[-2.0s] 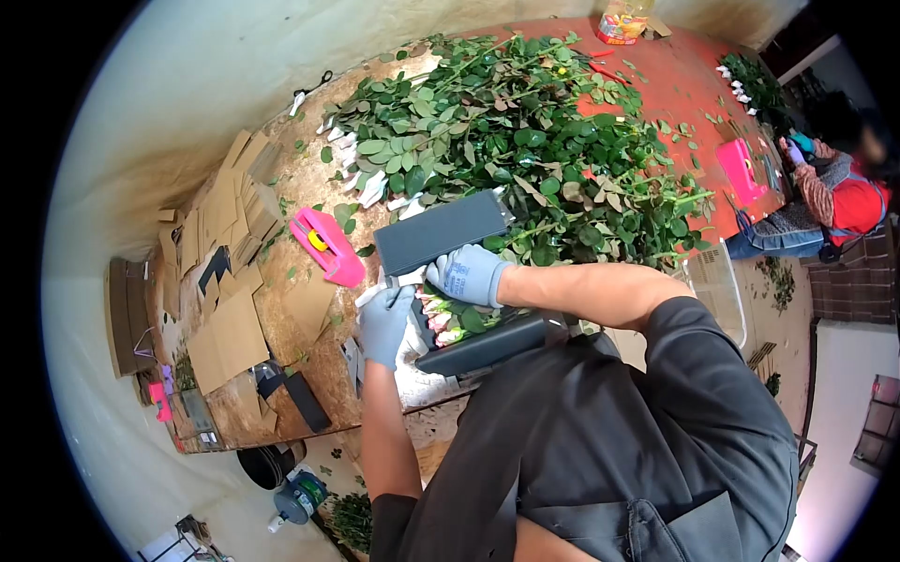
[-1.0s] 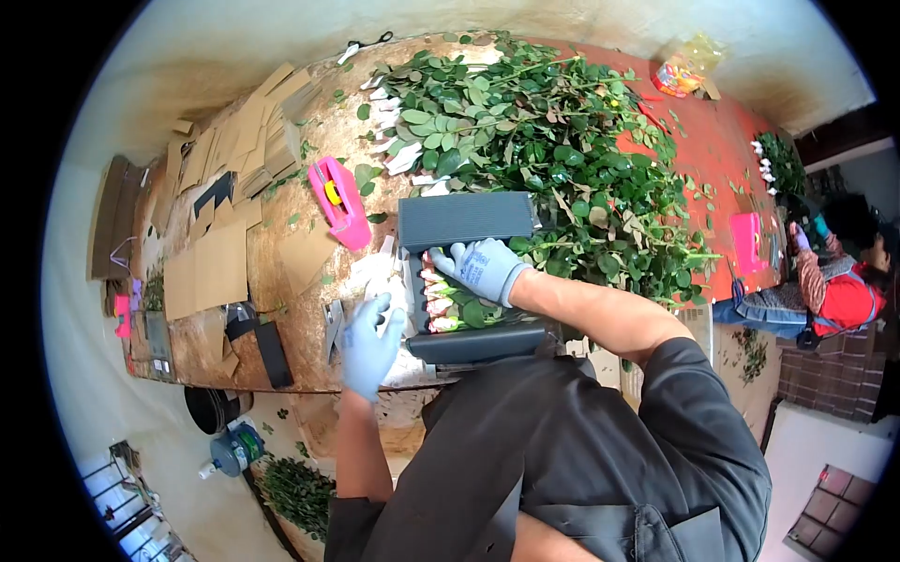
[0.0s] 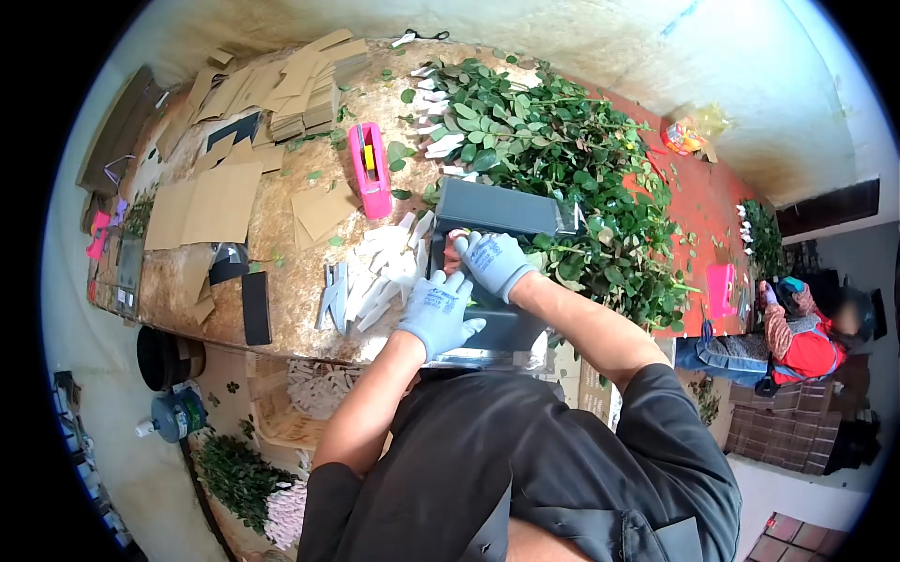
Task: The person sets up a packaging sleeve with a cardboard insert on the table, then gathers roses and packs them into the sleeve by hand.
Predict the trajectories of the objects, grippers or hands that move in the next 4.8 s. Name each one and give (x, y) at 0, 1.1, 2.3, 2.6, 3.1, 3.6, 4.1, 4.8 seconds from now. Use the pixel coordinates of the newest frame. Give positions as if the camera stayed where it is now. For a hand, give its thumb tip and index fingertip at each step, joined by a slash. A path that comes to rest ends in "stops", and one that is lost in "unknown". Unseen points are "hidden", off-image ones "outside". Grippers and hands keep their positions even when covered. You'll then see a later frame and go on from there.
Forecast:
dark gray packaging sleeve: (489, 264) (495, 286) (488, 265) stops
tan cardboard insert: (323, 211) (323, 211) (323, 211) (323, 211) (323, 211) (323, 211) (328, 209) (463, 267)
pile of white rosebud caps: (384, 267) (384, 267) (384, 267) (399, 275) (341, 366) (339, 385) hidden hidden
pink rose with leafy stem: (512, 251) (538, 255) hidden hidden hidden hidden hidden hidden
left hand: (476, 323)/(464, 289) (420, 355)/(409, 335) (461, 281)/(468, 275) (411, 244)/(406, 214) (383, 374)/(392, 348) (334, 316)/(327, 320) (329, 221)/(312, 205) (462, 280)/(465, 272)
right hand: (463, 255)/(467, 245) (500, 334)/(499, 292) (475, 265)/(469, 239) (475, 263)/(468, 241) unknown

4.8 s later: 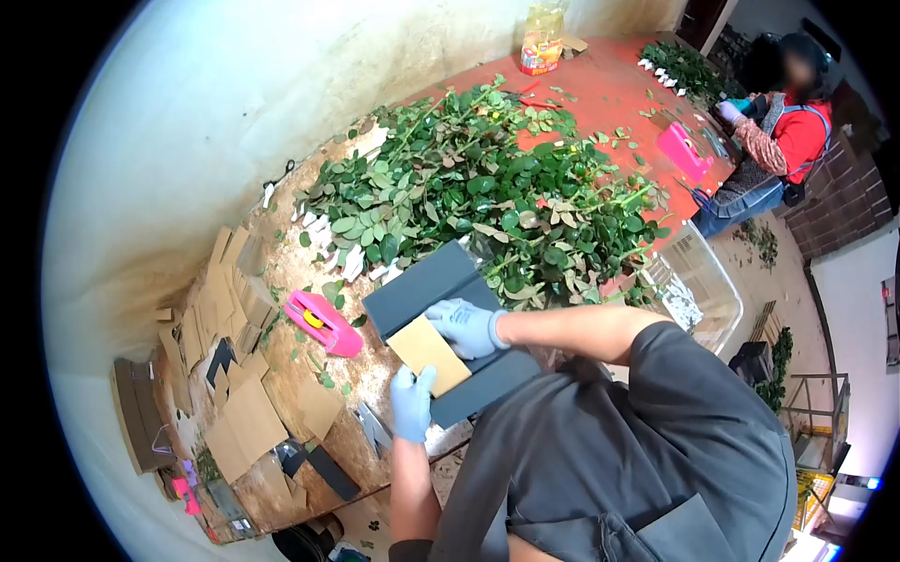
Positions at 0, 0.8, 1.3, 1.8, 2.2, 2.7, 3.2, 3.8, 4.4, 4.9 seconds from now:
pink rose with leafy stem: hidden hidden hidden hidden hidden hidden (411, 193) (383, 183) (487, 322) (487, 346)
white rosebud cap: hidden hidden hidden hidden hidden hidden hidden (283, 261) (415, 347) (430, 377)
left hand: (431, 369)/(431, 359) (451, 389)/(440, 373) (462, 394)/(450, 367) (474, 393)/(451, 367) (456, 394)/(453, 369) (455, 396)/(453, 368) (461, 392)/(451, 368) (473, 392)/(451, 369) (461, 393)/(453, 378) (446, 397)/(444, 380)
right hand: (445, 349)/(419, 332) (448, 335)/(464, 339) (437, 341)/(430, 328) (377, 218)/(370, 208) (439, 244)/(441, 241) (407, 187)/(408, 185) (432, 181)/(432, 180) (458, 135)/(422, 129) (542, 300)/(536, 294) (456, 360)/(447, 357)

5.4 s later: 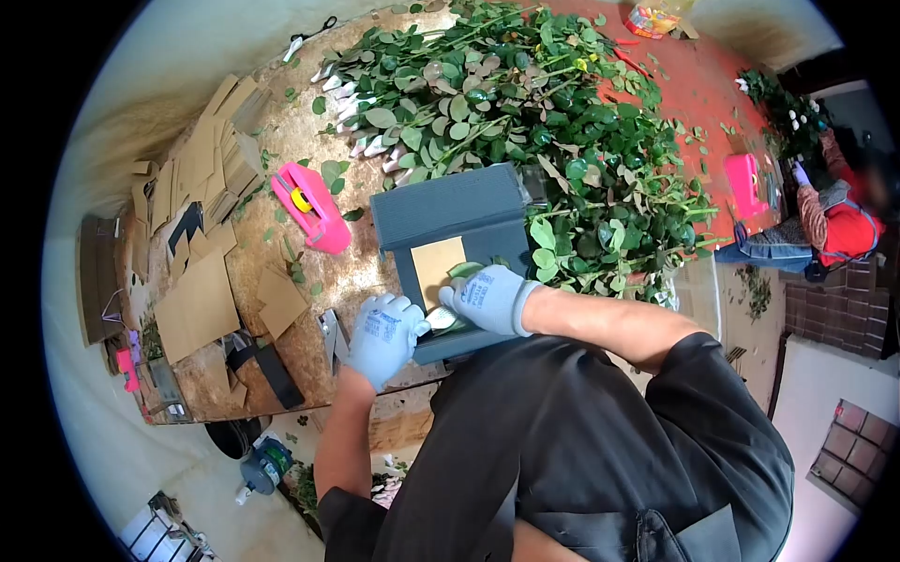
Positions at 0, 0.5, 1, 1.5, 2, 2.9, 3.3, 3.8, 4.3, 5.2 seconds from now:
white rosebud cap: (426, 325) (399, 345) (373, 365) stops
pink rose with leafy stem: hidden hidden hidden hidden hidden hidden hidden (428, 32) (449, 38) (499, 267)
small bunch of leafy roses: hidden (457, 138) (457, 138) (449, 165) (459, 159) (454, 174) hidden hidden hidden hidden
large bunch of leafy roses: (429, 87) (429, 87) (429, 87) (429, 87) (429, 87) (479, 94) (491, 128) (476, 112) stops
left hand: (419, 325)/(413, 327) (441, 358)/(435, 330) (456, 342)/(459, 322) (447, 334)/(454, 319) (450, 349)/(453, 318) (438, 343)/(457, 314) (446, 348)/(454, 323) (441, 353)/(452, 322) (434, 357)/(453, 328) (455, 344)/(454, 320)
right hand: (464, 306)/(454, 298) (464, 318)/(455, 315) (399, 156)/(391, 142) (471, 166)/(474, 142) (493, 152)/(492, 148) (461, 95)/(462, 91) (493, 144)/(493, 138) (426, 45)/(426, 43) (456, 55)/(457, 52) (558, 267)/(555, 258)

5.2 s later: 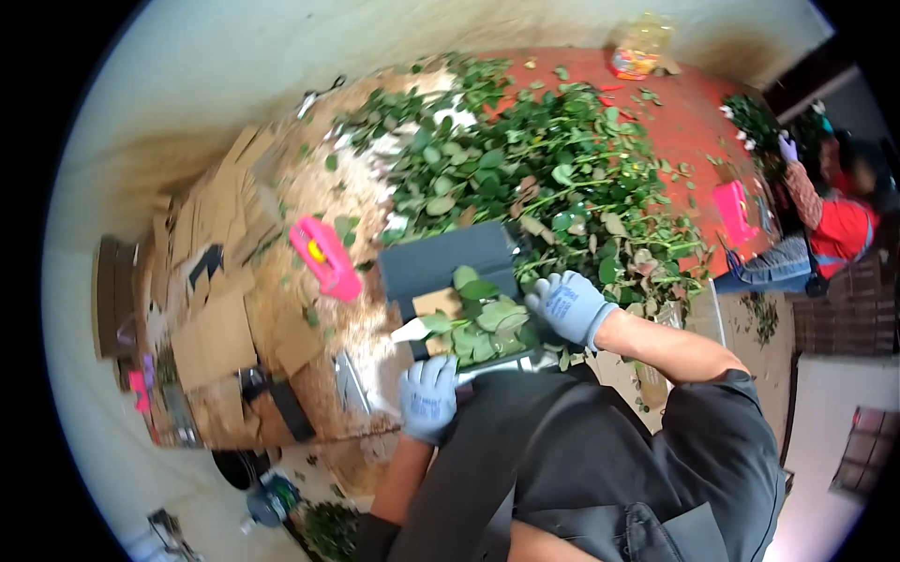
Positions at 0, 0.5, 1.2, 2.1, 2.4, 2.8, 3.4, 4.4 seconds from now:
pink rose with leafy stem: (492, 312) (493, 314) (505, 341) (493, 331) (495, 332) stops
white rosebud cap: (409, 332) (416, 327) (423, 348) (355, 351) (382, 381) stops
left hand: (454, 381)/(453, 360) (452, 380)/(454, 363) (437, 358)/(431, 348) (353, 375)/(345, 372) (460, 386)/(459, 363) (453, 379)/(454, 357) (446, 378)/(451, 355) (446, 389)/(443, 363)
right hand: (545, 310)/(542, 302) (446, 338)/(432, 315) (461, 345)/(451, 335) (452, 344)/(447, 334) (454, 345)/(448, 336) (456, 351)/(451, 341) (459, 193)/(463, 171) (410, 113)/(415, 95)

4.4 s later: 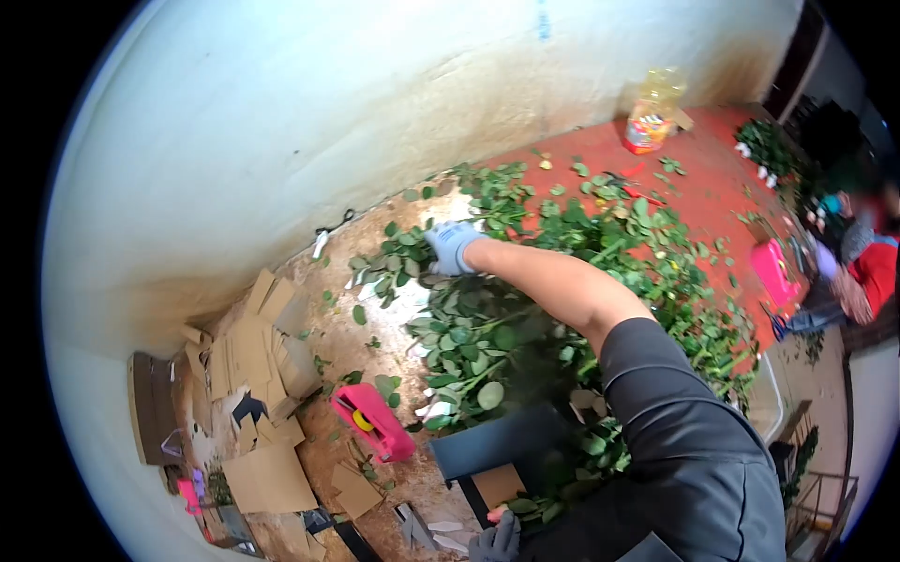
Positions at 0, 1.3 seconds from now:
right hand: (431, 270)/(432, 243) (479, 306)/(472, 278)

